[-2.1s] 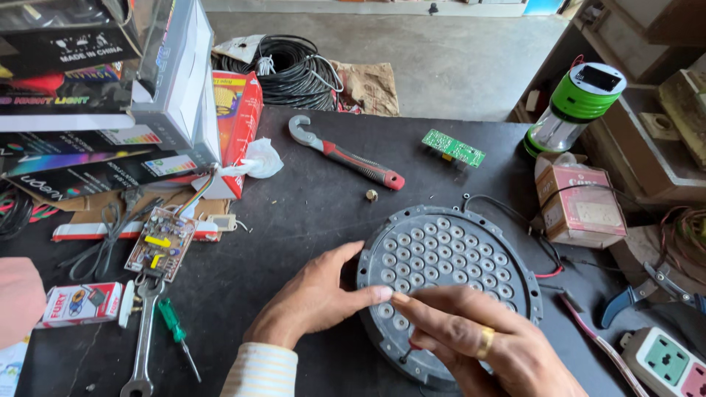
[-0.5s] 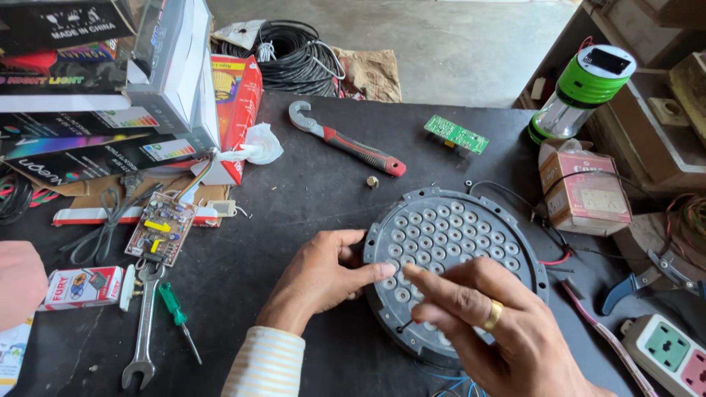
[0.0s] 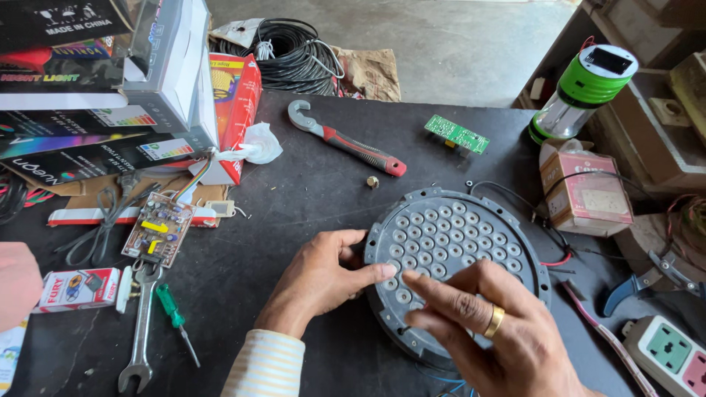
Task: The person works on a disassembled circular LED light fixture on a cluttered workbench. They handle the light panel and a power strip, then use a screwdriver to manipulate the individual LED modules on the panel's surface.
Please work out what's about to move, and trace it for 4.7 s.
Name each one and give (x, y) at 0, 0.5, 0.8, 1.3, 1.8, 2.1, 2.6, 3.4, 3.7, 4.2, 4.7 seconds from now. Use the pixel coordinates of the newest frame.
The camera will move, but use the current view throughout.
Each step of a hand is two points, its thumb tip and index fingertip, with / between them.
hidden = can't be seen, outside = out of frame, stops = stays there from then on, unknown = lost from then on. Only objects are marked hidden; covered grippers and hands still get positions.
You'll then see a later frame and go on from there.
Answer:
red-handled screwdriver: (417, 321) (418, 317) (419, 315) (414, 320) hidden hidden hidden (417, 322) (428, 311) hidden hidden
right hand: (425, 325)/(410, 271) (422, 325)/(409, 270) (433, 318)/(411, 271) (418, 320)/(407, 267) (420, 338)/(398, 295) (423, 335)/(396, 289) (417, 332)/(401, 290) (430, 335)/(404, 296) (418, 329)/(412, 281) (422, 336)/(406, 298) (409, 325)/(411, 292)

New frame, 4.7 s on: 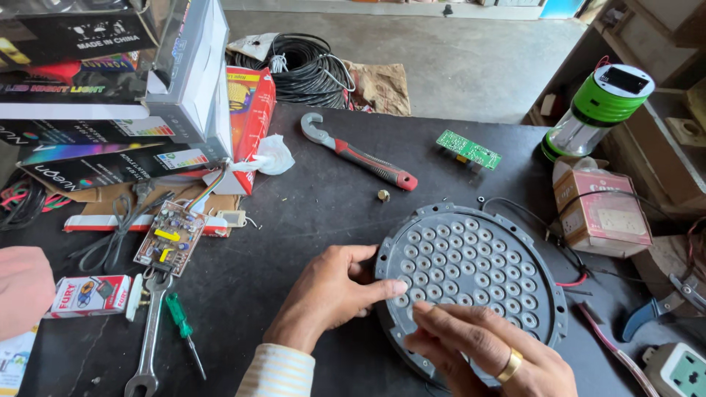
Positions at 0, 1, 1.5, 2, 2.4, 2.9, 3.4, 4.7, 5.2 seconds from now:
round grey LED light fixture: (470, 298) (470, 298) (481, 291) (467, 290) (435, 314) stops
red-handled screwdriver: hidden (571, 267) (604, 260) (568, 276) (553, 277) (540, 280) (535, 285) (547, 240) (545, 240)
small metal screw: hidden (340, 267) (340, 267) (353, 267) (385, 221) (486, 266) hidden (500, 264) (498, 267)
left hand: (399, 290)/(392, 261) (271, 362)/(257, 339) (331, 259)/(329, 252) (345, 268)/(341, 259) (363, 229)/(369, 228) (478, 269)/(479, 274) (435, 262)/(429, 253) (433, 265)/(428, 254) (435, 267)/(428, 260)
right hand: (421, 341)/(423, 308) (528, 262)/(532, 249) (563, 247)/(577, 234) (531, 268)/(545, 265) (510, 272)/(509, 263) (499, 281)/(488, 267) (498, 278)/(493, 260) (554, 238)/(567, 198) (556, 238)/(569, 200)

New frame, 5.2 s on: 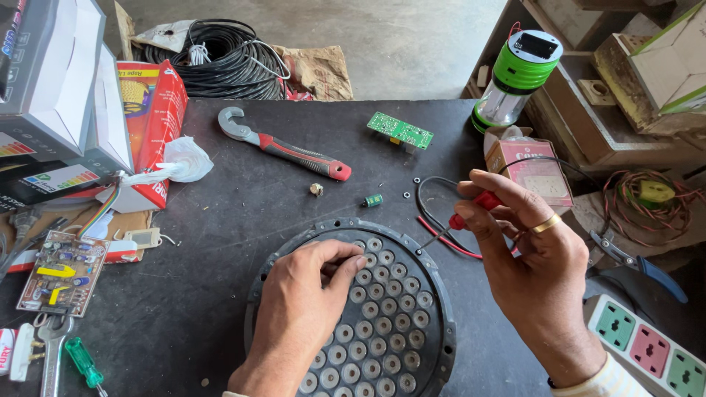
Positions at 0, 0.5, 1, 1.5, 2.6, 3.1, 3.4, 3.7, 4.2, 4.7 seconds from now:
red-handled screwdriver: (460, 218) (461, 224) (448, 231) (443, 222) (450, 222) (451, 225) (449, 220) (451, 218) (454, 218) (457, 219)
right hand: (469, 215)/(478, 175) (468, 219)/(479, 182) (452, 211)/(459, 172) (457, 213)/(450, 170) (461, 210)/(463, 168) (455, 215)/(457, 171) (459, 216)/(454, 170) (461, 212)/(463, 167) (462, 210)/(467, 166) (470, 213)/(469, 176)

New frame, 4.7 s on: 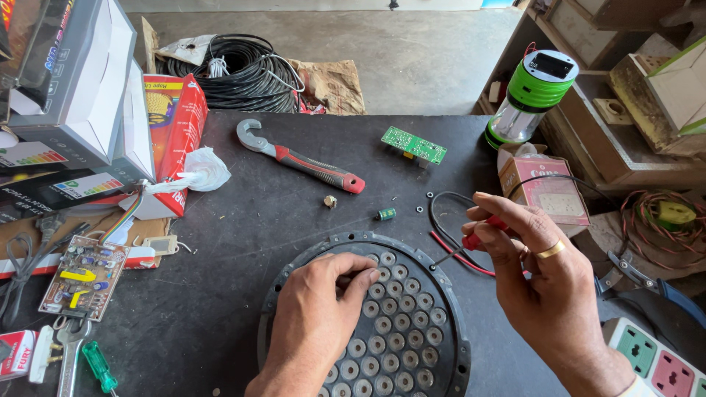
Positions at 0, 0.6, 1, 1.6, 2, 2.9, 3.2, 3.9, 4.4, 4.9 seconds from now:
right hand: (485, 235)/(484, 198) (482, 240)/(480, 201) (471, 246)/(474, 204) (470, 243)/(483, 199) (477, 238)/(495, 193) (485, 233)/(503, 193) (484, 232)/(503, 193) (472, 239)/(491, 197) (479, 231)/(501, 194) (476, 232)/(500, 194)

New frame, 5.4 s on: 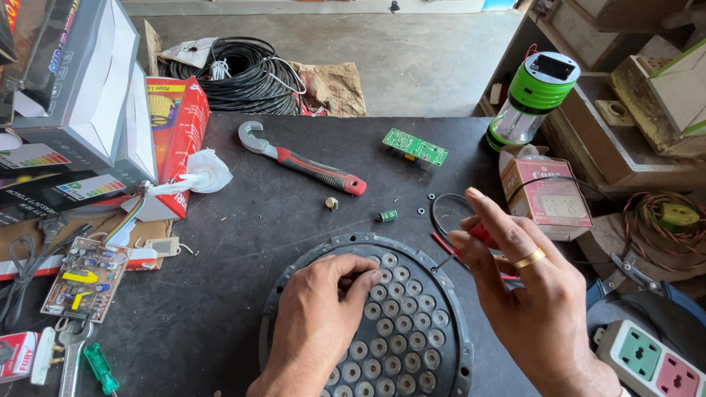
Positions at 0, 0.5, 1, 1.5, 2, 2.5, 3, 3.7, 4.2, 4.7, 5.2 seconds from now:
red-handled screwdriver: (472, 236) (480, 240) (456, 246) (469, 242) (465, 240) (458, 247) (468, 242) (464, 240) (463, 241) (467, 244) (474, 247)
right hand: (469, 244)/(476, 192) (482, 230)/(506, 187) (473, 250)/(463, 196) (486, 240)/(478, 192) (482, 237)/(478, 190) (473, 246)/(464, 199) (485, 236)/(488, 190) (481, 243)/(472, 188) (479, 241)/(472, 194) (481, 240)/(477, 192) (484, 236)/(493, 191)

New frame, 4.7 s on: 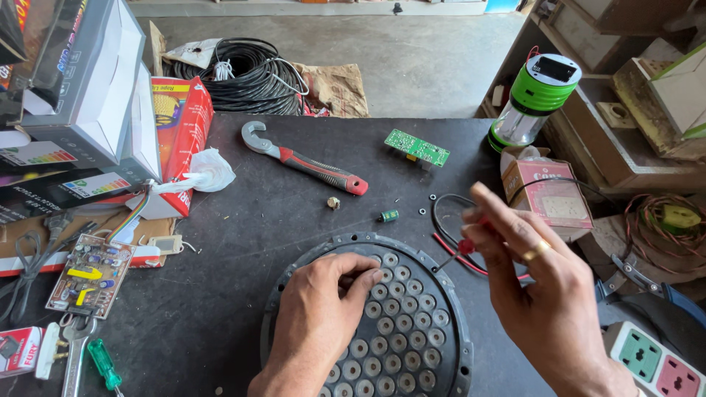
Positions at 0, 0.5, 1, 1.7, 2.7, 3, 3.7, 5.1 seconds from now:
red-handled screwdriver: (468, 245) (475, 248) (480, 244) (491, 240) (530, 240) (474, 283) (462, 292) (515, 307)
right hand: (482, 241)/(479, 194) (485, 238)/(494, 193) (495, 235)/(503, 192) (504, 224)/(516, 194) (534, 221)/(530, 195) (444, 287)/(439, 274) (432, 285)/(430, 267) (480, 331)/(473, 335)

